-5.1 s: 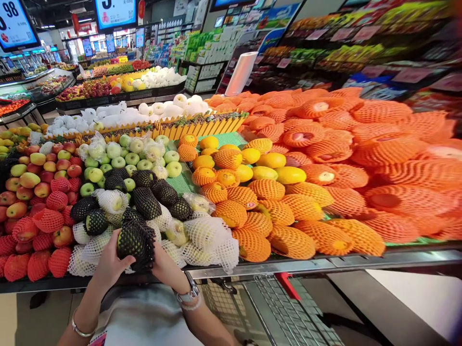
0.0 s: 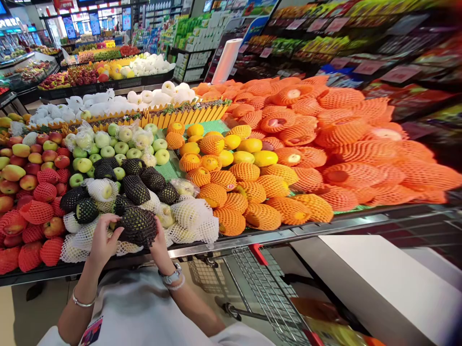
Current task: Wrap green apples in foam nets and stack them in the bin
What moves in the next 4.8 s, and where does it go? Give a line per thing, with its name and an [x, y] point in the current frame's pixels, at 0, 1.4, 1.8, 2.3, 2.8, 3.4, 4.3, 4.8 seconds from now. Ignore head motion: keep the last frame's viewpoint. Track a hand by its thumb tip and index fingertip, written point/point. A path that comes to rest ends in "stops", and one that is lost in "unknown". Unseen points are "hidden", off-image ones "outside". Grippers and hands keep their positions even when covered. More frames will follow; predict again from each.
green apple in black foam net: [137, 226] [168, 162] [168, 172] [171, 171] stops
black foam net: hidden hidden hidden outside [14, 188] [91, 220] [115, 234] hidden
left hand: [121, 228]/[117, 218] [71, 229]/[77, 214] outside outside [12, 192]/[6, 195] [84, 210]/[89, 207] [104, 226]/[104, 230] [109, 194]/[113, 196]
right hand: [138, 232]/[145, 213] [166, 171]/[175, 158] [168, 178]/[172, 164] [179, 184]/[179, 182] [176, 176]/[175, 171] [101, 221]/[104, 216] [120, 237]/[135, 244] unknown

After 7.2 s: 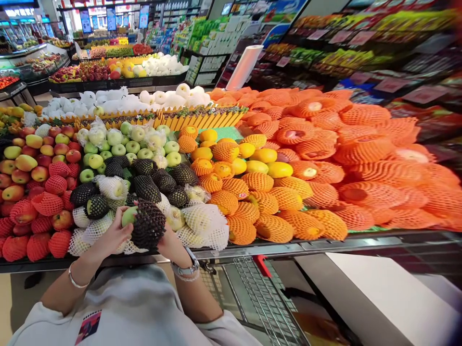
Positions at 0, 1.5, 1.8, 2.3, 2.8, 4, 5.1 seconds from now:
black foam net: [148, 224] [126, 214] [138, 207] [122, 167] [128, 170] [147, 168] [147, 168]
green apple: [131, 218] [126, 215] [135, 207] [122, 168] [128, 170] [147, 169] [147, 169]
black foam net: hidden hidden hidden hidden hidden [63, 166] [126, 210]
left hand: [130, 223]/[133, 211] [117, 216]/[118, 205] [123, 222]/[126, 211] [34, 212]/[41, 207] [2, 213]/outside [59, 168]/[60, 164] [116, 215]/[120, 212]
right hand: [135, 237]/[130, 214] [132, 229]/[135, 200] [128, 221]/[133, 190] [126, 174]/[127, 163] [129, 179]/[128, 164] [133, 168]/[125, 163] [129, 189]/[127, 187]

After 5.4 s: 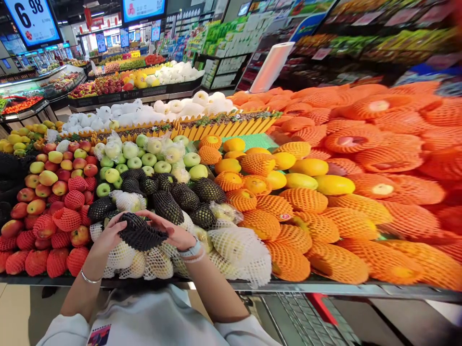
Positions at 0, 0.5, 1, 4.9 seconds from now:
left hand: [126, 220]/[129, 214] [133, 220]/[134, 216] [145, 240]/[142, 237] [113, 175]/[122, 178]
right hand: [168, 227]/[135, 216] [151, 236]/[138, 216] [152, 232]/[142, 210] unknown

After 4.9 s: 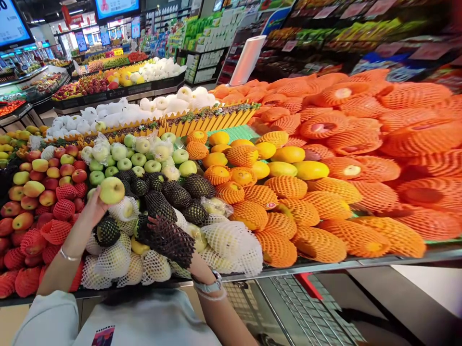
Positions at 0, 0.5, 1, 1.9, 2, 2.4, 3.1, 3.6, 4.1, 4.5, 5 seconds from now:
black foam net: hidden hidden [138, 247] [126, 247] [129, 245] [145, 242] [138, 254] [130, 252] [129, 256] [132, 248] [92, 206]
green apple: [112, 190] [130, 238] [121, 244] [125, 248] [127, 246] [145, 242] [135, 255] [130, 253] [129, 257] [132, 249] [92, 206]
left hand: [101, 182]/[111, 183] [130, 244]/[133, 219] [124, 241]/[119, 227] [106, 242]/[111, 236] [109, 241]/[113, 234] [125, 243]/[117, 229] [151, 265]/[132, 230] unknown

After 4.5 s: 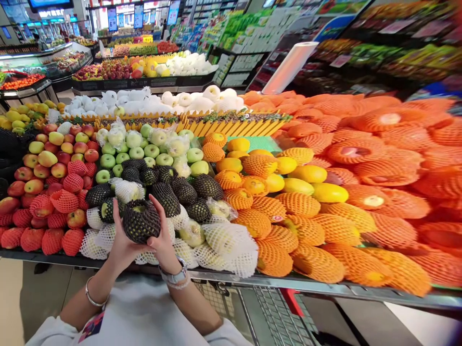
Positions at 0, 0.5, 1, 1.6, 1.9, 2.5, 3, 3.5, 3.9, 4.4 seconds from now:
black foam net: [141, 220] [106, 179] [114, 175] [108, 174] stops
green apple: [141, 221] [106, 179] [114, 175] [108, 174] stops
black foam net: hidden hidden hidden hidden outside outside [76, 179] [140, 213] [142, 221] [155, 218]
left hand: [152, 238]/[118, 200] [117, 188]/[100, 169] [111, 184]/[116, 167] [30, 174]/[20, 167] [2, 198]/outside [3, 186]/outside [70, 174]/[71, 170] [134, 200]/[135, 195] [132, 212]/[140, 206] [143, 228]/[150, 216]
right hand: [150, 241]/[149, 195] [147, 220]/[140, 198] [148, 220]/[141, 211] [150, 218]/[143, 216] [150, 214]/[143, 214] [151, 214]/[143, 214] [164, 214]/[154, 212] [150, 217]/[156, 199] [145, 221]/[145, 219] [161, 216]/[153, 218]

